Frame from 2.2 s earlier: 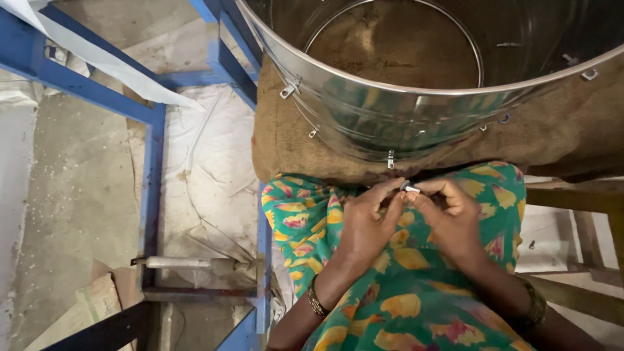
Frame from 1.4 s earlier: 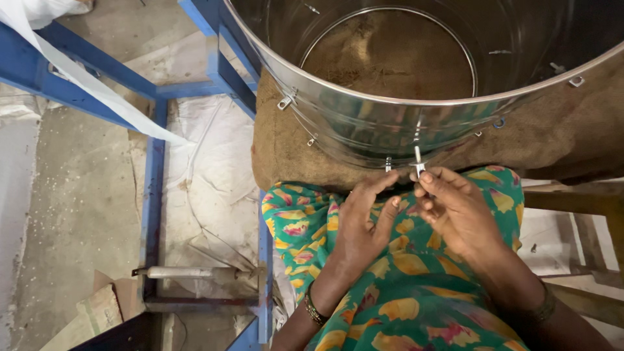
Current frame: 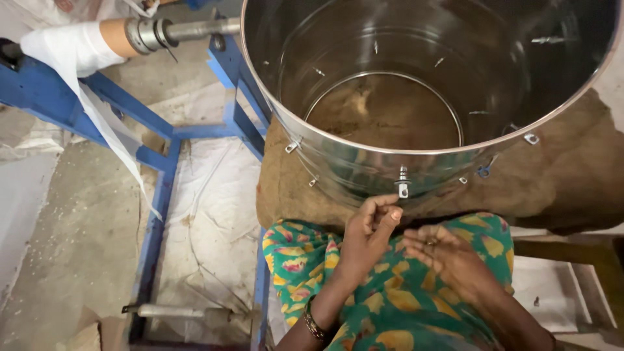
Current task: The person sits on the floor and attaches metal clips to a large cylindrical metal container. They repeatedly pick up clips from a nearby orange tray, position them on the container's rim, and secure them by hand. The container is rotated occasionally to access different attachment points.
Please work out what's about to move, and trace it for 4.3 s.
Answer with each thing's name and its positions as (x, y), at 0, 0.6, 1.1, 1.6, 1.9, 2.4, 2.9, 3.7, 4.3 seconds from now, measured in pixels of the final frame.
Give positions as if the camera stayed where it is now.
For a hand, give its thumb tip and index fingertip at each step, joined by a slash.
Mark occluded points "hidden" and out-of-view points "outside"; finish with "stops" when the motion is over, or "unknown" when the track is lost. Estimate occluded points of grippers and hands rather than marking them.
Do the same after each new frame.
left hand: (396, 214)/(396, 200) (404, 194)/(416, 199) (406, 197)/(415, 206) (406, 197)/(415, 209) (406, 196)/(414, 209) (408, 199)/(416, 210) (409, 199)/(417, 207) (410, 200)/(414, 211) (410, 202)/(414, 204)
right hand: (426, 240)/(418, 233) (453, 159)/(438, 148) (401, 138)/(388, 141) (399, 169)/(384, 175) (399, 169)/(391, 176) (395, 172)/(394, 180) (391, 180)/(390, 183) (390, 174)/(395, 179) (381, 168)/(387, 177)

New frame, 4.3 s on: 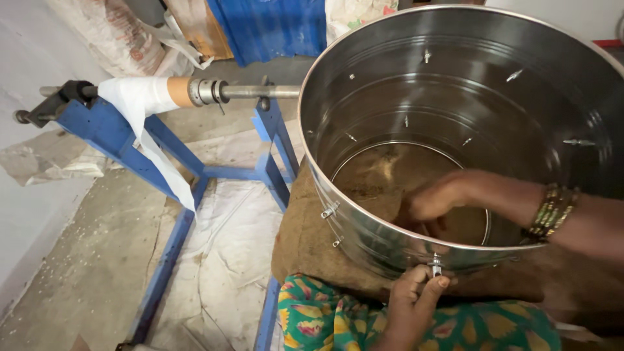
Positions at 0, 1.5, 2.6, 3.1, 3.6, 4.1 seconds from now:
left hand: (444, 279)/(448, 281) (450, 283)/(441, 293) (450, 285)/(446, 292) (451, 285)/(451, 290) (452, 287)/(447, 294) (448, 284)/(447, 286)
right hand: (415, 238)/(419, 246) (399, 242)/(410, 253) (412, 249)/(427, 254) (419, 250)/(435, 255) (424, 251)/(438, 255) (428, 254)/(443, 255)

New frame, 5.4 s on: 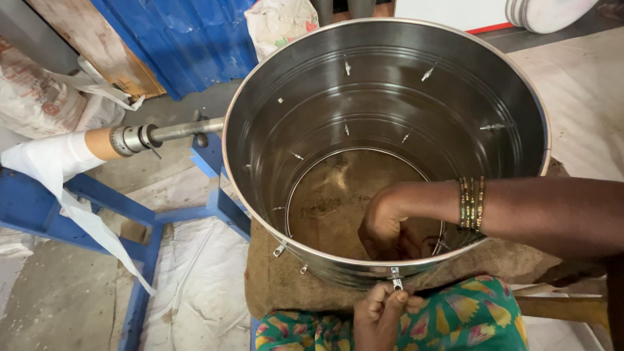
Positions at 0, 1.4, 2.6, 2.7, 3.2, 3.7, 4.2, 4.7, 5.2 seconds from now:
left hand: (402, 289)/(407, 296) (404, 296)/(403, 297) (404, 291)/(394, 307) (403, 292)/(387, 306) (396, 293)/(404, 294) (397, 294)/(402, 297) stops
right hand: (393, 269)/(404, 262) (395, 270)/(403, 262) (395, 268)/(405, 264) (397, 266)/(406, 262) (389, 275)/(400, 274) stops

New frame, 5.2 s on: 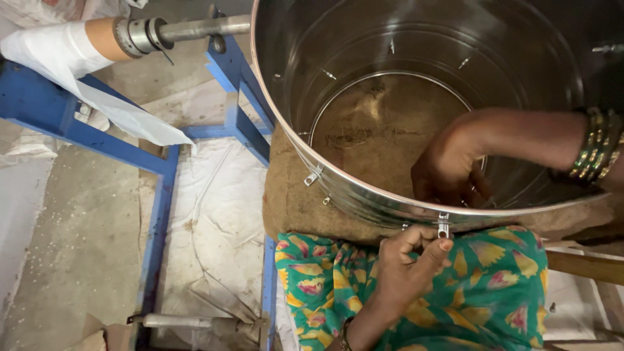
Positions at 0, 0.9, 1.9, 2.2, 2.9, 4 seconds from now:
large steel cylindrical container: (424, 93) (424, 93) (455, 75) (442, 64) (445, 74) (429, 93)
left hand: (449, 241)/(445, 243) (335, 228)/(353, 215) (318, 103)/(323, 134) (456, 166)/(439, 179) (352, 171)/(313, 111) (480, 216)/(456, 186)
right hand: (452, 216)/(446, 219) (458, 81)/(446, 67) (477, 211)/(496, 193) outside outside outside

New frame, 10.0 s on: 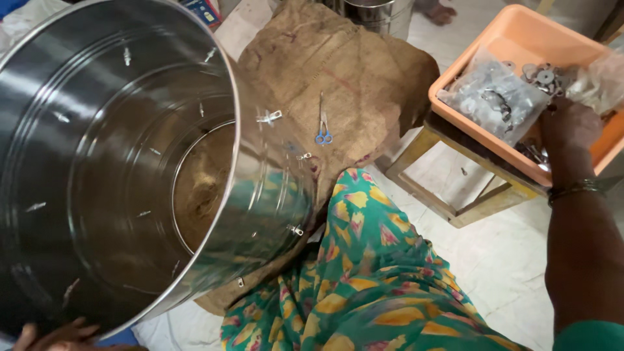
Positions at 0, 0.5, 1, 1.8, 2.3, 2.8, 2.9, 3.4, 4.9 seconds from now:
large steel cylindrical container: (146, 171) (138, 176) (213, 204) stops
metal clip with threaded stem: hidden hidden hidden hidden (276, 313) (315, 272) (317, 267) (301, 286) (297, 235)
round metal washer: hidden hidden hidden hidden hidden (294, 291) (303, 291) (304, 286) (294, 234)
left hand: (62, 320)/(48, 307) (75, 341)/(53, 324) (266, 297)/(276, 285) (290, 284)/(304, 280) (298, 283)/(309, 274) (290, 296)/(297, 276) (297, 291)/(307, 276) (294, 293)/(305, 273) (290, 295)/(284, 268)
right hand: (546, 108)/(553, 108) (523, 111)/(530, 112) (343, 258)/(340, 263) (295, 311)/(292, 304) (278, 321)/(267, 318) (316, 281)/(304, 274) (317, 275)/(306, 267) (310, 283)/(301, 278) (308, 243)/(307, 235)

